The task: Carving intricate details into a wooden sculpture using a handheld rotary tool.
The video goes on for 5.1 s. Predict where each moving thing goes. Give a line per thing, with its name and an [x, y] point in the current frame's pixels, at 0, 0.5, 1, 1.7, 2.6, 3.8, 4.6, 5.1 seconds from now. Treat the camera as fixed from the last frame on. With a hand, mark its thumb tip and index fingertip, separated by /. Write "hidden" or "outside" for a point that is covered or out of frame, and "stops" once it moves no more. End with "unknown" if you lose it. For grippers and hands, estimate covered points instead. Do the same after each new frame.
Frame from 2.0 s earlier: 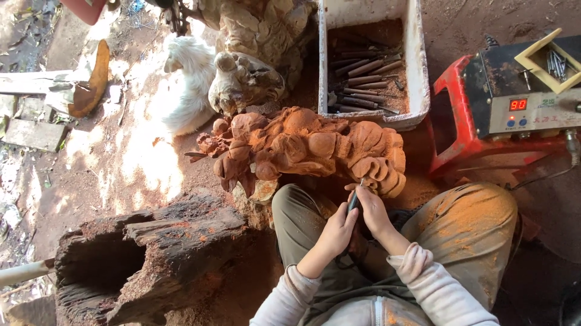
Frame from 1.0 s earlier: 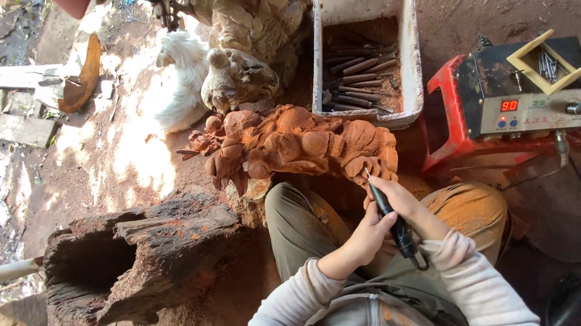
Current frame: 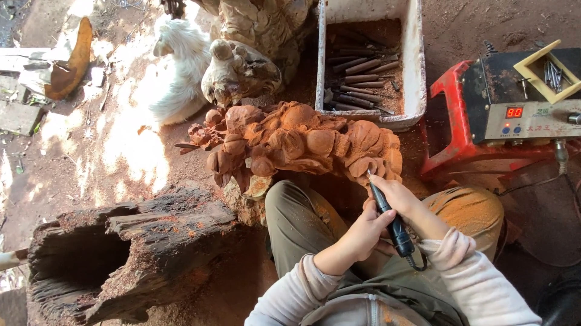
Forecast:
black handheld rotary carving tool: [390, 218] [383, 224] [396, 217] [386, 218] [345, 205] [346, 208] stops
left hand: [392, 209]/[388, 208] [386, 218]/[382, 213] [398, 216]/[397, 208] [389, 218]/[388, 211] [345, 209]/[351, 211] [352, 214]/[347, 218] [362, 214]/[356, 208] [359, 213]/[355, 208]
right hand: [369, 175]/[371, 196] [366, 181]/[364, 202] [377, 180]/[376, 204] [368, 182]/[369, 202] [343, 188]/[350, 207] [346, 189]/[346, 209] stops

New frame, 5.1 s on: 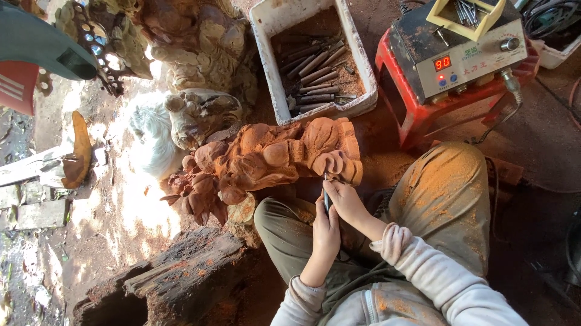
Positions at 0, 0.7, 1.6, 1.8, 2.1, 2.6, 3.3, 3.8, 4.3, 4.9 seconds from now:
black handheld rotary carving tool: [327, 200] [325, 200] [322, 201] [323, 200] [324, 199] [323, 200] [332, 203] [343, 211] [347, 207] [356, 205]
left hand: [332, 200]/[332, 197] [330, 201]/[327, 194] [328, 207]/[325, 206] [328, 206]/[327, 207] [330, 204]/[328, 203] [328, 205]/[326, 205] [339, 209]/[339, 208] [343, 206]/[349, 210] [344, 204]/[350, 205] [349, 197]/[355, 200]
right hand: [319, 182]/[323, 200] [317, 183]/[323, 201] [319, 185]/[318, 197] [319, 182]/[320, 198] [318, 177]/[323, 198] [319, 180]/[324, 199] [325, 187]/[325, 196] [332, 187]/[333, 193] [336, 183]/[340, 188] [340, 181]/[353, 186]

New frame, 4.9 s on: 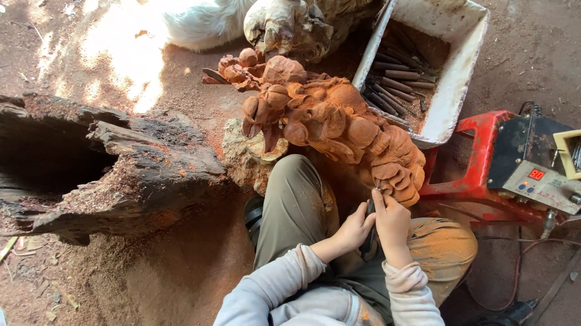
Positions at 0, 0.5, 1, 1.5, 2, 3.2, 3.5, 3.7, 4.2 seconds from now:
black handheld rotary carving tool: [370, 218] [390, 236] [400, 233] [397, 230] [398, 229] [396, 229] [394, 229] [397, 231] [398, 236]
left hand: [374, 209]/[372, 214] [392, 223]/[385, 212] [400, 217]/[401, 212] [401, 212]/[404, 213] [401, 209]/[404, 211] [397, 212]/[402, 212] [397, 213]/[400, 213] [397, 215]/[401, 217] [400, 219]/[401, 221]
right hand: [375, 192]/[374, 202] [377, 201]/[383, 207] [385, 196]/[393, 205] [384, 193]/[392, 207] [385, 191]/[395, 206] [381, 189]/[393, 208] [384, 191]/[394, 208] [382, 192]/[393, 209] [389, 196]/[399, 212]

